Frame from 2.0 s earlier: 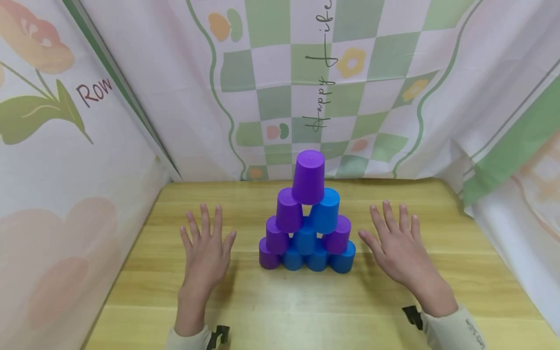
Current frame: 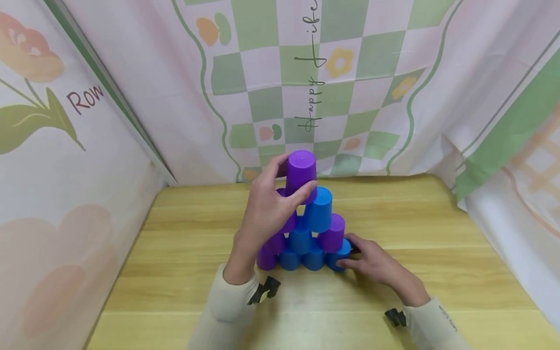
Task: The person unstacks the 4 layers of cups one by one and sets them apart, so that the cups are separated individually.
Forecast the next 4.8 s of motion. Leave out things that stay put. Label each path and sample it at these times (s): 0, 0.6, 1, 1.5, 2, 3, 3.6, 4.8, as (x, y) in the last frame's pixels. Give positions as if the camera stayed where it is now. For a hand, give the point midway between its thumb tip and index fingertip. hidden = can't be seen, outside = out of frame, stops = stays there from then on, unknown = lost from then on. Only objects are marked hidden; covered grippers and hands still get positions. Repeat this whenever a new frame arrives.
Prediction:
purple plastic cup: (301, 175) (282, 175) (253, 184) (223, 190) (206, 199) (184, 219) (179, 236) (176, 250)
left hand: (316, 170) (296, 171) (267, 178) (237, 183) (218, 194) (195, 215) (191, 230) (185, 247)

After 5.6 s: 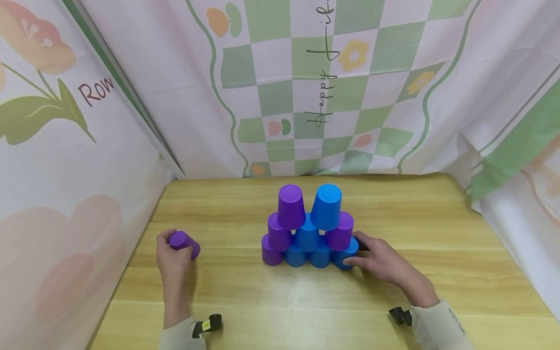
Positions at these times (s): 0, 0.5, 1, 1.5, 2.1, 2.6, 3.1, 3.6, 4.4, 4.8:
purple plastic cup: (291, 206) (291, 206) (291, 206) (291, 206) (291, 206) (291, 206) (291, 206) (291, 205) (284, 202) (273, 200)
left hand: (192, 243) (186, 233) (185, 218) (210, 205) (260, 196) (295, 196) (305, 200) (304, 201) (296, 199) (285, 196)

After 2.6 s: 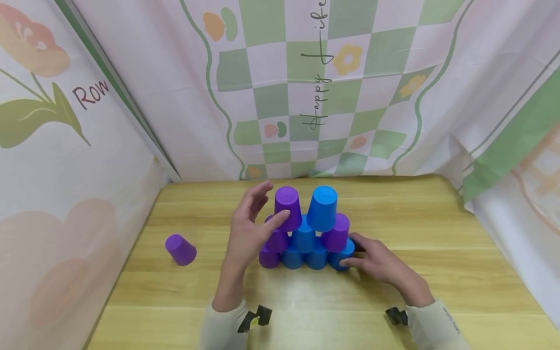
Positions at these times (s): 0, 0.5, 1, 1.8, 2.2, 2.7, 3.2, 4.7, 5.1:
purple plastic cup: (288, 208) (287, 207) (287, 206) (280, 204) (269, 202) (254, 201) (242, 201) (222, 213) (219, 216)
left hand: (291, 198) (301, 202) (300, 203) (292, 200) (281, 198) (266, 195) (252, 194) (236, 208) (232, 210)

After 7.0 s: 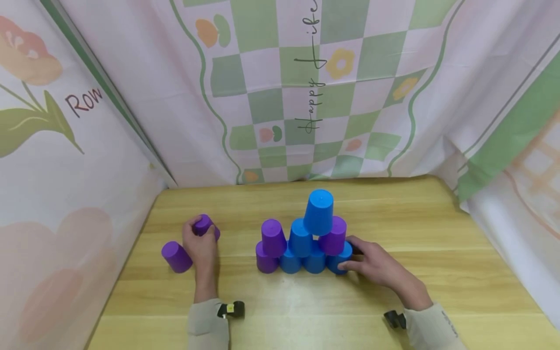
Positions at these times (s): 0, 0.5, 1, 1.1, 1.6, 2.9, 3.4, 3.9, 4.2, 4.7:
left hand: (218, 222) (218, 223) (217, 221) (216, 221) (211, 214) (231, 197) (265, 196) (294, 197) (316, 197) (336, 197)

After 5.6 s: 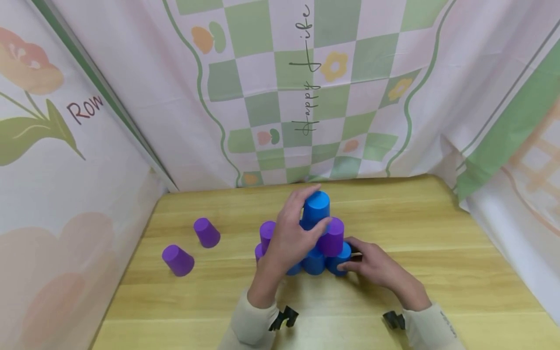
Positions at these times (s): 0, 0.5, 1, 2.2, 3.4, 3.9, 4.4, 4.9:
blue plastic cup: (316, 211) (316, 212) hidden (305, 207) (251, 199) (231, 204) (228, 210) (232, 211)

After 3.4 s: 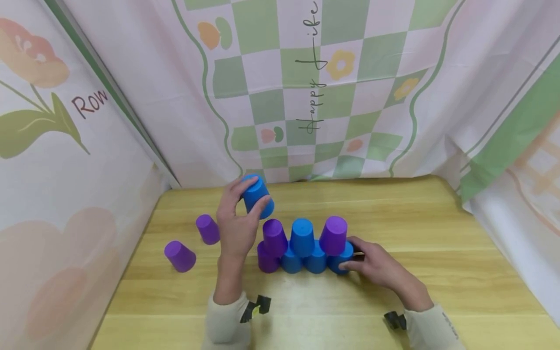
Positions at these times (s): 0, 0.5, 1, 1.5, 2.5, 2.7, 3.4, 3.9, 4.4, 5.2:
blue plastic cup: (257, 196) (237, 201) (233, 207) (237, 208) (241, 215) (241, 215) (239, 218) (239, 219) (244, 224) (244, 224)
left hand: (275, 188) (252, 191) (244, 197) (246, 199) (252, 208) (252, 209) (250, 211) (249, 210) (247, 207) (252, 199)

